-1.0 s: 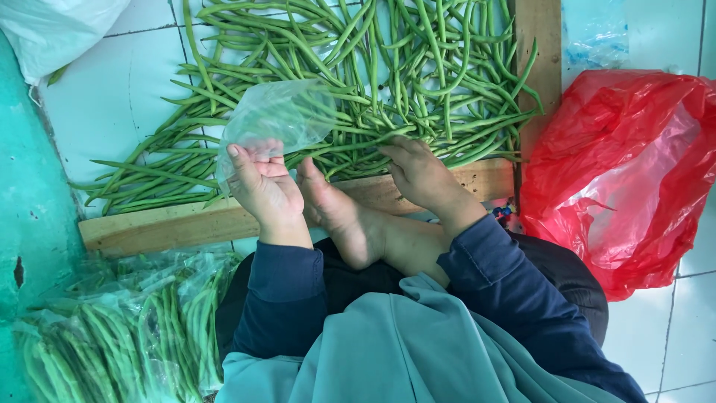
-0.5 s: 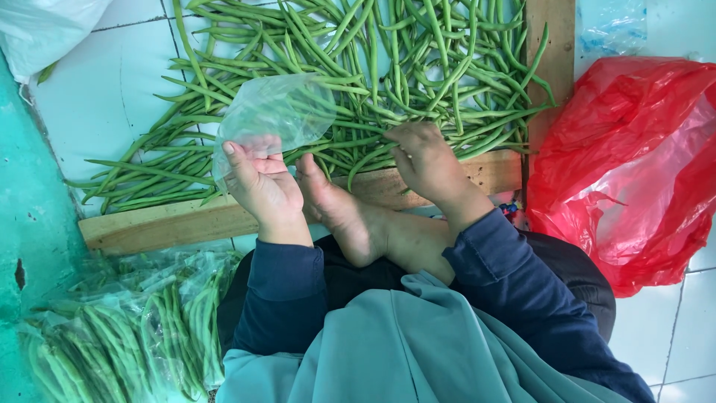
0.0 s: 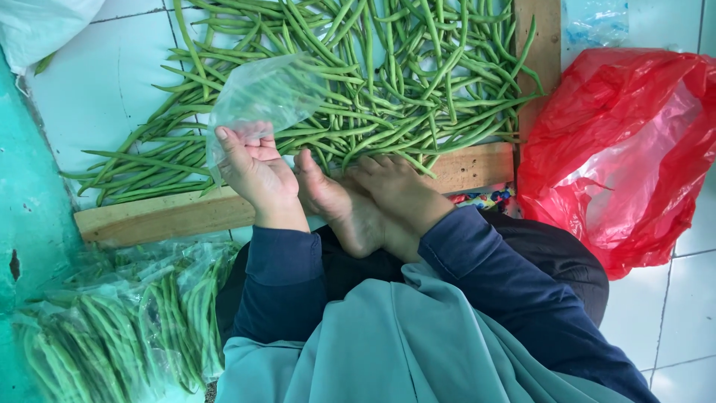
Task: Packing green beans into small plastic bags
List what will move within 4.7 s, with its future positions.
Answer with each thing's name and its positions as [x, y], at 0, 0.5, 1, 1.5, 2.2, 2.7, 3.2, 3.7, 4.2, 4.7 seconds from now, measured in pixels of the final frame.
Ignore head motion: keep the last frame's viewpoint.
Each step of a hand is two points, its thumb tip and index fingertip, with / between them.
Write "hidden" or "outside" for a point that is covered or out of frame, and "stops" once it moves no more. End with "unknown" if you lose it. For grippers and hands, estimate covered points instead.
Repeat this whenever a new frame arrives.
small clear plastic bag: [266, 101] [272, 109] [265, 101] [261, 104] [267, 105] [256, 104] [246, 103] [264, 105] [285, 116] [311, 113]
long green bean: hidden hidden hidden hidden hidden hidden hidden hidden [495, 122] [452, 122]
left hand: [222, 129]/[241, 132] [227, 132]/[249, 136] [222, 127]/[235, 128] [215, 133]/[231, 130] [221, 131]/[239, 130] [210, 135]/[231, 137] [202, 136]/[223, 137] [221, 131]/[242, 132] [243, 136]/[268, 140] [274, 127]/[283, 125]
right hand: [356, 185]/[354, 174] [365, 191]/[355, 184] [375, 158]/[371, 137] [407, 149]/[408, 135] [417, 119]/[424, 90] [364, 151]/[365, 122] [365, 140]/[354, 134] [369, 127]/[361, 125] [591, 145]/[575, 138] [563, 120]/[542, 118]

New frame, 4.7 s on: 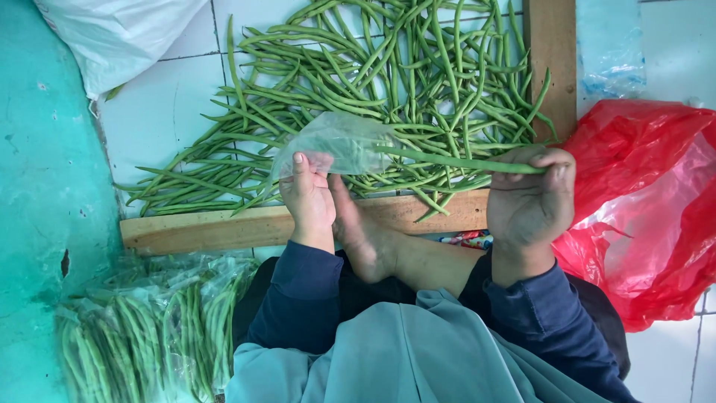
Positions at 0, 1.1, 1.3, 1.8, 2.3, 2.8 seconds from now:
small clear plastic bag: [335, 146] [376, 176] [374, 176] [380, 176] [301, 164] [287, 161]
long green bean: [461, 162] [386, 164] [382, 162] [389, 158] [312, 138] [298, 136]
left hand: [301, 156]/[308, 154] [384, 183]/[377, 186] [373, 179]/[370, 181] [369, 182]/[381, 179] [289, 168]/[291, 147] [267, 172]/[269, 150]
right hand: [564, 167]/[545, 164] [445, 166]/[431, 148] [445, 175]/[431, 159] [440, 171]/[431, 163] [419, 182]/[413, 166] [458, 148]/[453, 122]

